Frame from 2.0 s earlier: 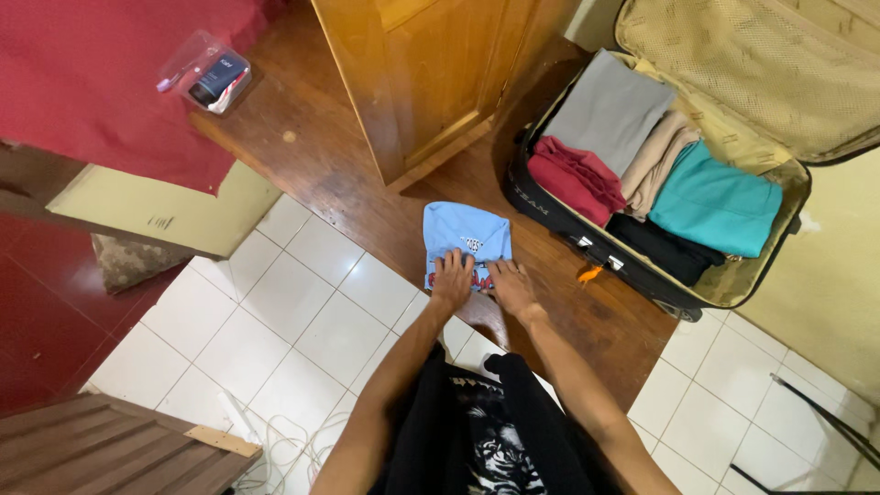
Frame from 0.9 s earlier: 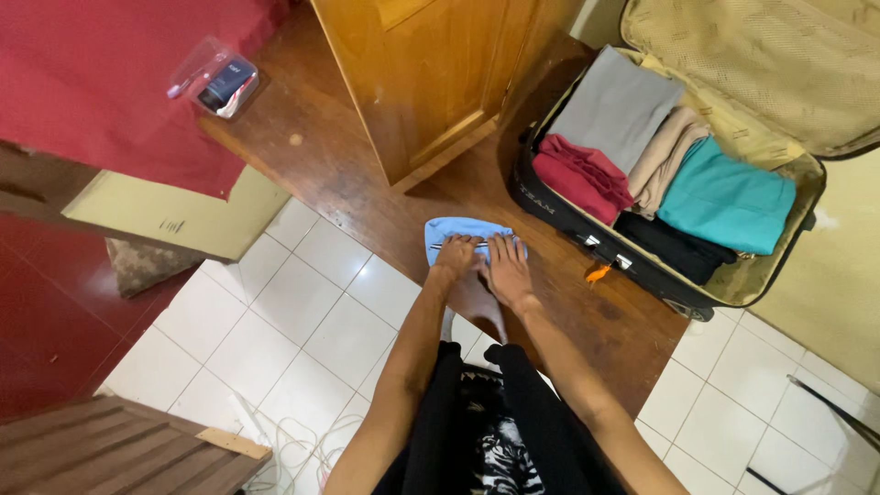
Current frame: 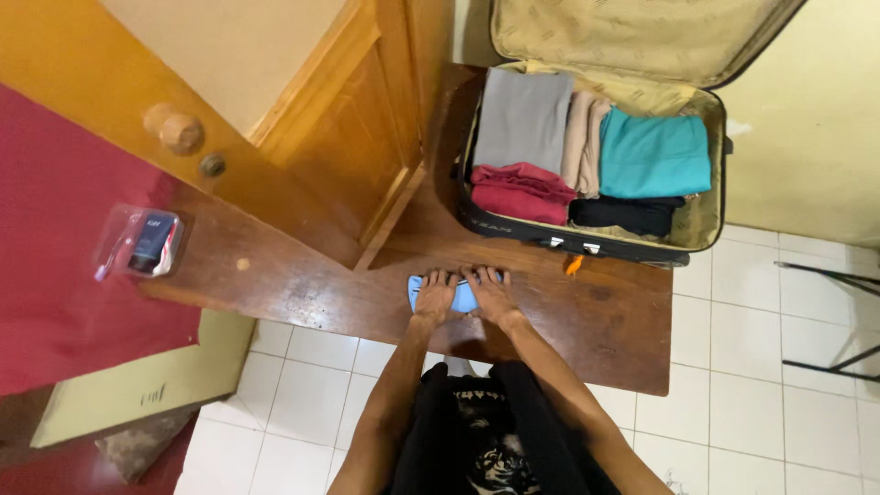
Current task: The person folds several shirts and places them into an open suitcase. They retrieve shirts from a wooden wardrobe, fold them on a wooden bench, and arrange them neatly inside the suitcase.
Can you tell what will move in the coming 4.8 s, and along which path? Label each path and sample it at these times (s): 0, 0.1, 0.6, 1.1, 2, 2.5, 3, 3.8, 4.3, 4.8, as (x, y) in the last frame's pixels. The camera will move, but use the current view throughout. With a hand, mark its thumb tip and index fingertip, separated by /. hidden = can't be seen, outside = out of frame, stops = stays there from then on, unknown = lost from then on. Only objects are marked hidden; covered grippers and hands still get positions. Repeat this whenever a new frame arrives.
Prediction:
light blue shirt with striped trim: (461, 294) (468, 302) (575, 264) (578, 155) (509, 179) (513, 202) (568, 210) (604, 240) stops
left hand: (463, 321)/(456, 276) (463, 328)/(468, 285) (537, 220)/(532, 190) (530, 214)/(523, 195) (491, 200)/(507, 138) (512, 230)/(500, 178) (546, 226)/(552, 186) (585, 245)/(584, 224) (584, 249)/(585, 226) (589, 219)/(594, 217)
right hand: (472, 321)/(467, 271) (476, 331)/(476, 283) (581, 303)/(605, 271) (576, 185)/(598, 158) (521, 195)/(519, 160) (524, 219)/(530, 181) (582, 229)/(584, 189) (628, 249)/(633, 236) (635, 256)/(632, 227) (639, 228)/(637, 221)

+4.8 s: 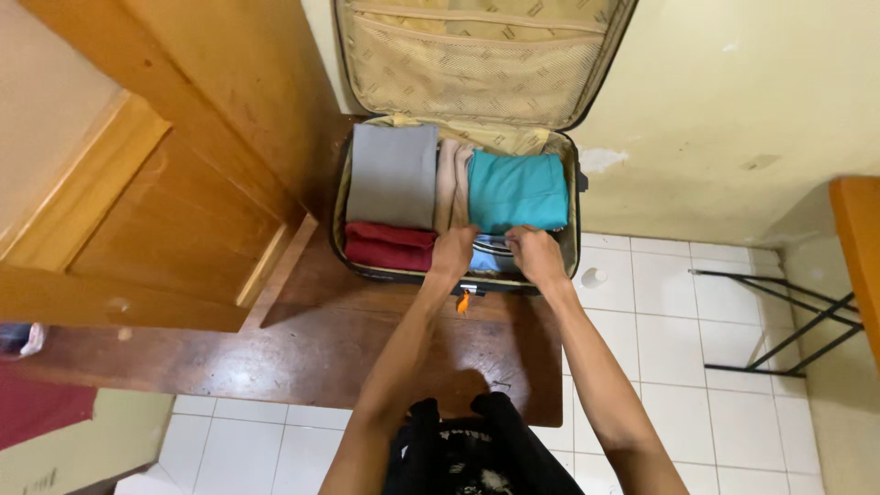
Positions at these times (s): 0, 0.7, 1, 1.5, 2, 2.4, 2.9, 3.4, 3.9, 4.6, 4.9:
light blue shirt with striped trim: (494, 256) (415, 272) stops
left hand: (470, 236)/(476, 235) (250, 329)/(257, 346) (141, 394)/(150, 414) (31, 392)/(32, 377) (39, 273)/(45, 261) (92, 239)/(104, 227) outside/(5, 148) outside outside outside outside
right hand: (510, 242)/(509, 236) (265, 339)/(278, 339) (158, 403)/(171, 398) (62, 372)/(55, 336) (72, 263)/(76, 240) (143, 241)/(152, 228) outside/(2, 132) outside outside outside outside

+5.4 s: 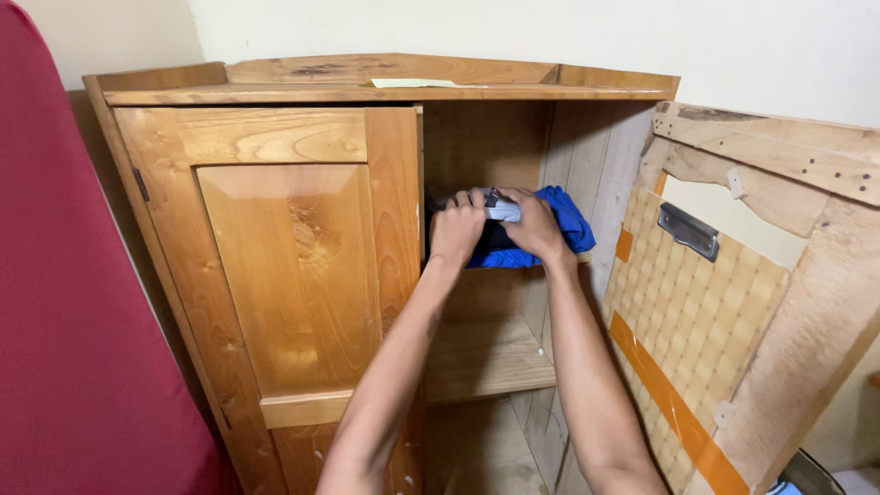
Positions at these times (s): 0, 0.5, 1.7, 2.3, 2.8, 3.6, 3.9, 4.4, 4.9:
light gray T-shirt with dark neck label: (495, 208) (499, 209) outside outside outside outside outside outside outside
left hand: (471, 205)/(469, 198) (493, 228)/(496, 200) outside outside outside outside outside outside outside
right hand: (509, 219)/(498, 188) (532, 239)/(511, 205) outside outside outside outside outside outside outside

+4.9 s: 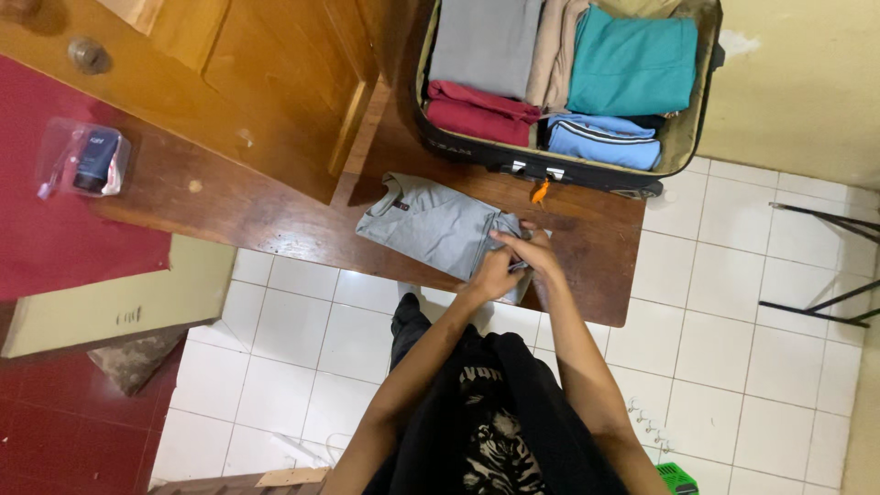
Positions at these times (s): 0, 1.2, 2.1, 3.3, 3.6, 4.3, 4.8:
light gray T-shirt with dark neck label: (447, 231) (474, 267) (464, 242) stops
left hand: (524, 270)/(520, 255) (524, 325)/(532, 300) (566, 311)/(557, 290) (551, 294)/(536, 291) (546, 299)/(529, 289) (544, 300)/(533, 291) (552, 291)/(543, 281)
right hand: (498, 235)/(520, 228) (596, 309)/(578, 286) (597, 271)/(578, 269) (582, 250)/(577, 245) (571, 258)/(567, 247) (584, 252)/(571, 242) (574, 269)/(555, 264)

